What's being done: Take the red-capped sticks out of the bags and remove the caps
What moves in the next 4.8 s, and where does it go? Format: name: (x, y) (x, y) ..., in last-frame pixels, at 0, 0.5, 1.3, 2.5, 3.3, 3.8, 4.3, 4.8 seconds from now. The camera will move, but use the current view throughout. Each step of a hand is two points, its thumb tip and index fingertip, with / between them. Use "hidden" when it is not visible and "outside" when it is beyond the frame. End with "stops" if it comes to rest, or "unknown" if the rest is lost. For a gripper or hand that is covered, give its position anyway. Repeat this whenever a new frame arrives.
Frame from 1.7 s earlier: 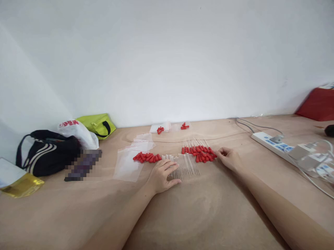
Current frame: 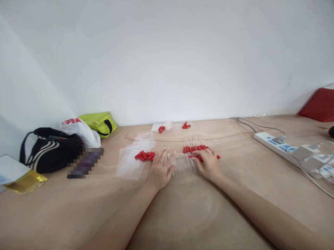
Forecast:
red rubber cap: (191, 156) (181, 169) (184, 172) (211, 153) hidden hidden hidden hidden
clear glass stick: hidden (176, 170) (178, 173) (177, 159) hidden hidden hidden hidden
red rubber cap: hidden hidden hidden hidden hidden (211, 147) (203, 139) (182, 169)
left hand: (173, 165)/(175, 153) (175, 168)/(178, 168) (175, 170)/(179, 172) (176, 165)/(181, 163) (182, 182)/(184, 169) (180, 177)/(181, 165) (182, 176)/(182, 163) (177, 168)/(179, 167)
right hand: (194, 158)/(193, 155) (182, 170)/(182, 170) (186, 173)/(184, 175) (210, 152)/(212, 154) unknown

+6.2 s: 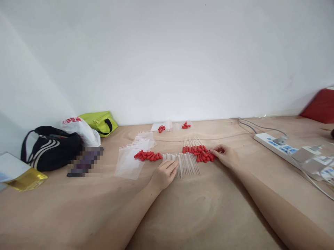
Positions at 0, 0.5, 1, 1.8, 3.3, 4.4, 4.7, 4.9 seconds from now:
red rubber cap: hidden hidden hidden (204, 146) (177, 169) (146, 149) (140, 153) (140, 153)
clear glass stick: hidden hidden hidden hidden (182, 169) (187, 158) (186, 159) hidden
left hand: (176, 167)/(180, 163) (185, 181)/(186, 167) (184, 178)/(185, 165) (182, 176)/(183, 166) (176, 169)/(177, 170) (143, 152)/(146, 148) (142, 151)/(142, 148) (145, 152)/(144, 148)
right hand: (211, 150)/(214, 152) (213, 148)/(213, 150) (216, 144)/(214, 148) (202, 146)/(204, 148) (185, 169)/(183, 170) (192, 161)/(190, 160) (189, 159)/(186, 159) (183, 165)/(183, 160)

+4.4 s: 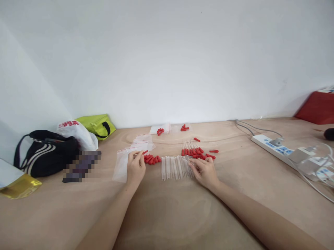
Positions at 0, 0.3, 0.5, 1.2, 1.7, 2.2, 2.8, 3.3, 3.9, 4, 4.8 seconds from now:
red rubber cap: (145, 152) (139, 156) (139, 157) hidden hidden hidden hidden hidden hidden hidden hidden
red rubber cap: hidden hidden hidden (193, 151) (173, 161) (169, 169) (174, 177) (160, 166) (146, 158) hidden hidden
clear glass stick: hidden hidden hidden hidden (169, 153) (179, 166) (181, 177) (189, 164) (186, 162) hidden hidden
left hand: (142, 156)/(145, 152) (141, 154)/(141, 151) (144, 155)/(143, 152) (163, 167)/(166, 165) (169, 166)/(172, 167) (171, 170)/(171, 170) (174, 176)/(173, 178) (159, 166)/(161, 165) (150, 157)/(149, 157) (152, 158)/(150, 157) (163, 168)/(164, 169)
right hand: (192, 164)/(189, 162) (188, 162)/(185, 162) (183, 168)/(182, 163) (194, 151)/(198, 155) (176, 163)/(180, 168) (182, 170)/(180, 163) (186, 176)/(184, 176) (192, 166)/(189, 165) (187, 163)/(185, 159) (184, 166)/(184, 161) (200, 143)/(200, 142)

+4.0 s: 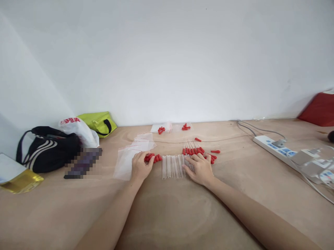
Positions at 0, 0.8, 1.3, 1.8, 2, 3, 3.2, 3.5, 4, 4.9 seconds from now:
red rubber cap: (198, 140) (197, 140) (161, 156) (158, 156) (158, 156) hidden hidden hidden hidden hidden
red rubber cap: hidden hidden hidden hidden (185, 152) (192, 166) (180, 169) (174, 170) (174, 177) (167, 174)
clear glass stick: hidden hidden hidden hidden (185, 143) (196, 153) (191, 165) (184, 169) (181, 177) (181, 174)
left hand: (152, 156)/(151, 156) (164, 167)/(165, 167) (149, 158)/(150, 154) (153, 161)/(154, 157) (154, 159)/(154, 159) (168, 168)/(170, 165) (177, 174)/(178, 166) (173, 171)/(175, 170) (175, 176)/(173, 178) (166, 175)/(164, 182)
right hand: (184, 165)/(185, 160) (201, 142)/(201, 142) (167, 154)/(166, 154) (179, 146)/(178, 147) (186, 146)/(189, 147) (192, 161)/(192, 158) (186, 170)/(188, 168) (186, 172)/(186, 171) (186, 177)/(185, 177) (190, 176)/(188, 176)

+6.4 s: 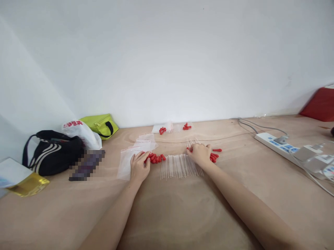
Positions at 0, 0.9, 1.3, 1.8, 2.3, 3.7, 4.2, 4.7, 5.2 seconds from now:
red rubber cap: (189, 149) (174, 162) (165, 168) (177, 174) (177, 177) (148, 156) hidden hidden hidden
clear glass stick: (188, 143) (167, 150) (177, 161) (182, 174) (183, 177) (187, 160) hidden hidden hidden
left hand: (148, 158)/(151, 153) (172, 168)/(176, 164) (170, 168)/(168, 169) (180, 176)/(178, 174) (178, 178)/(175, 181) (152, 155)/(151, 155) (151, 157)/(149, 155) (151, 157)/(151, 154) (154, 160)/(150, 150)
right hand: (189, 149)/(192, 153) (178, 164)/(180, 170) (186, 170)/(189, 163) (185, 174)/(183, 173) (188, 175)/(186, 176) (189, 158)/(188, 160) (183, 163)/(187, 163) (186, 157)/(189, 156) (192, 147)/(195, 149)

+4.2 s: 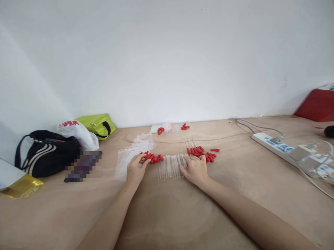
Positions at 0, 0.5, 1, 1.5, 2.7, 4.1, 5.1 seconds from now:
red rubber cap: (189, 151) (189, 151) (189, 150) hidden (173, 168) (174, 178) (146, 156)
clear glass stick: (187, 144) (187, 144) (187, 143) (186, 144) (183, 166) (180, 178) (184, 162)
left hand: (149, 158)/(147, 156) (149, 157)/(149, 155) (152, 161)/(148, 151) (153, 161)/(149, 152) (171, 170)/(174, 167) (172, 177)/(173, 179) (150, 156)/(148, 152)
right hand: (181, 163)/(185, 163) (184, 157)/(187, 156) (190, 147)/(193, 149) (188, 148)/(192, 149) (186, 172)/(186, 161) (188, 177)/(183, 176) (186, 162)/(185, 160)

